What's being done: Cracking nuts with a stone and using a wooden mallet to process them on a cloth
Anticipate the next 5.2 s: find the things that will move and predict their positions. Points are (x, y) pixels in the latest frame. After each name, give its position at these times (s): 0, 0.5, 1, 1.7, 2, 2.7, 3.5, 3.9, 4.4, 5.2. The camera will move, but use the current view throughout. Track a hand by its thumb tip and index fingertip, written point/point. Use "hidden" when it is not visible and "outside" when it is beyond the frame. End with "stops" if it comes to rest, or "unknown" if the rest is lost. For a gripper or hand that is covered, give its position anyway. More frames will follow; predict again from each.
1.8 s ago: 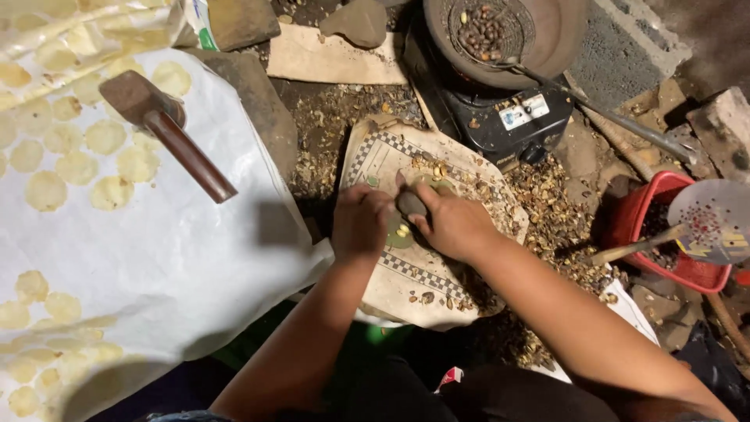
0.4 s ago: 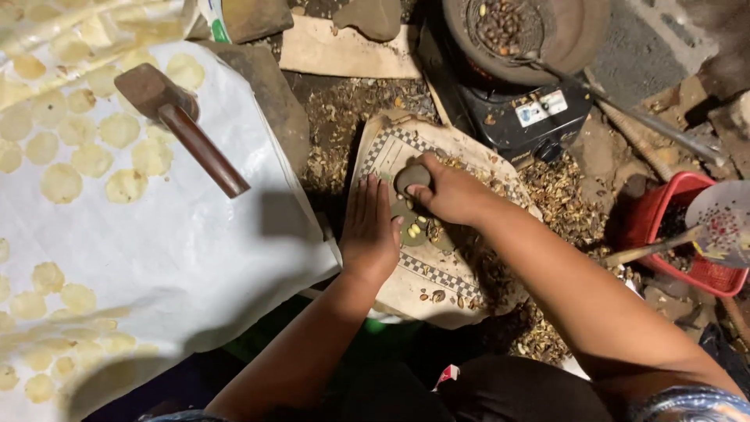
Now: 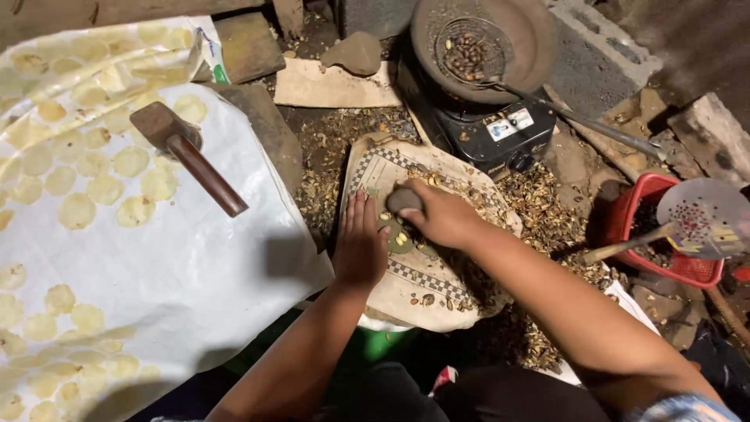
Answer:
round grey stone: (404, 200) hidden hidden hidden (479, 233) stops
handful of pale nut kernels: (400, 238) (400, 238) (400, 238) (400, 238) (400, 238) (400, 238) (367, 239) (383, 237) (366, 228) outside
left hand: (387, 230)/(371, 196) (383, 229)/(372, 199) (384, 229)/(376, 202) (379, 227)/(376, 203) (384, 226)/(377, 203) (374, 225)/(378, 205) (363, 211)/(362, 219) (391, 233)/(400, 225) (371, 202)/(367, 217) (8, 118)/(34, 113)
right hand: (409, 212)/(408, 184) (442, 197)/(444, 192) (432, 197)/(432, 194) (439, 242)/(435, 237) (422, 244)/(421, 231) (429, 227)/(432, 226) (421, 219)/(436, 218) (399, 235)/(394, 218) (445, 268)/(446, 259) (280, 150)/(278, 132)

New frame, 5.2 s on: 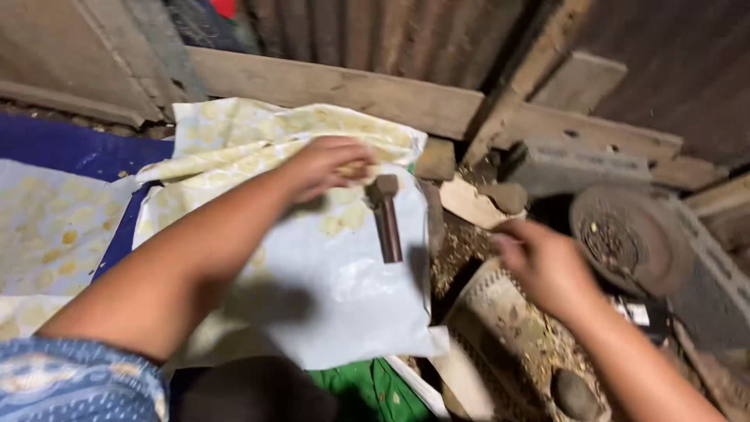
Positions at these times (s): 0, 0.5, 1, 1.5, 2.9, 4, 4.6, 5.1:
mallet with brown wooden handle: (386, 212) (389, 190) (325, 196) (312, 230) (303, 224) (267, 196) (261, 149) (264, 183)
handful of pale nut kernels: (350, 171) (279, 208) (228, 235) stops
left hand: (367, 162)/(372, 163) (251, 215)/(252, 208) (296, 231)/(292, 211) (247, 213)/(245, 207) (240, 204)/(234, 187) (234, 216)/(227, 203) (256, 206)/(255, 202) (233, 230)/(229, 223)
right hand: (503, 248)/(499, 236) (384, 204)/(396, 205) (320, 211)/(331, 221) (301, 242)/(324, 240) (303, 231)/(321, 233) (268, 208)/(285, 199) (258, 167)/(267, 173) (260, 194)/(281, 185)

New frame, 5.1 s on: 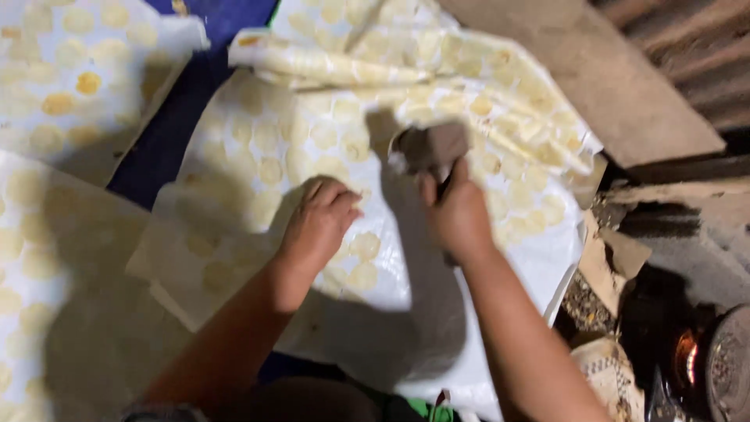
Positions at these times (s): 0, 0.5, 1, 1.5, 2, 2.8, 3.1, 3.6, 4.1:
mallet with brown wooden handle: (436, 166) (503, 119) (406, 168) (452, 272) (493, 216) (436, 225) (430, 217) (438, 193) (435, 184)
left hand: (361, 208)/(360, 197) (366, 171)/(366, 163) (337, 226)/(332, 198) (352, 208)/(355, 197) (388, 205)/(389, 185) (369, 203)/(374, 189) (354, 189)/(363, 177) stops
right hand: (422, 178)/(448, 170) (465, 138)/(472, 151) (400, 177)/(419, 178) (437, 289)/(460, 290) (467, 228)/(466, 240) (433, 244)/(447, 252) (419, 233)/(442, 227) (424, 216)/(452, 209) (419, 211)/(445, 205)

